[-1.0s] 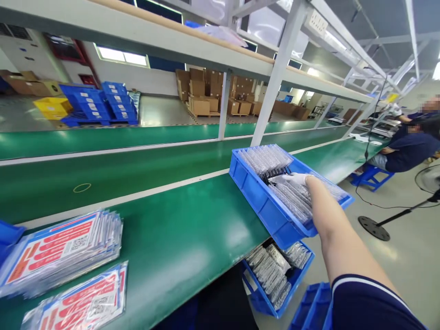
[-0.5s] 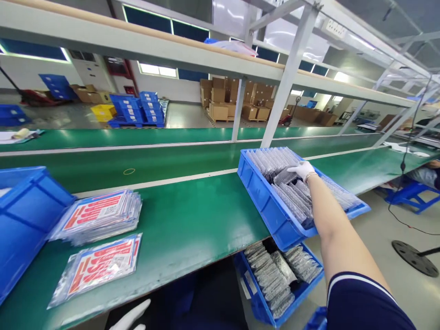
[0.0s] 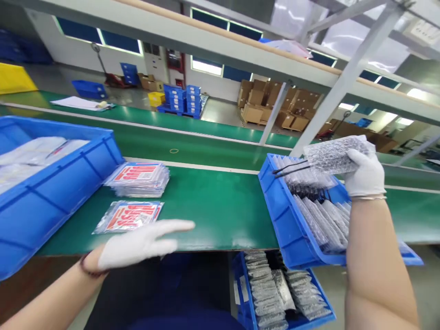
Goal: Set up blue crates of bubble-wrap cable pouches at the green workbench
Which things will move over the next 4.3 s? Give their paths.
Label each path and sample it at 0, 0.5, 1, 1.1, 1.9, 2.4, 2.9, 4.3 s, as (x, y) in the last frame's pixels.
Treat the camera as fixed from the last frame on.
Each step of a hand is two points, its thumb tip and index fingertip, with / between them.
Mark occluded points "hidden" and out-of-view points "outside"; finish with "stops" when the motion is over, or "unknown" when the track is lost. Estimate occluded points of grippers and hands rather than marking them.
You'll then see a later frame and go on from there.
bubble-wrap pouch with black cables: (335, 154) (223, 184) (224, 192) (223, 194) (226, 192) (226, 192) (221, 193) (224, 203)
left hand: (182, 241)/(194, 223) (208, 177)/(231, 180) (211, 190)/(229, 189) (211, 190)/(228, 189) (215, 191)/(228, 193) (214, 190)/(227, 193) (220, 198)/(226, 195) (219, 196)/(232, 200)
right hand: (335, 149)/(334, 135) (224, 184)/(231, 164) (222, 203)/(225, 199) (220, 208)/(224, 200) (225, 199)/(229, 202) (225, 200)/(227, 202) (221, 200)/(226, 204) (223, 205)/(229, 211)

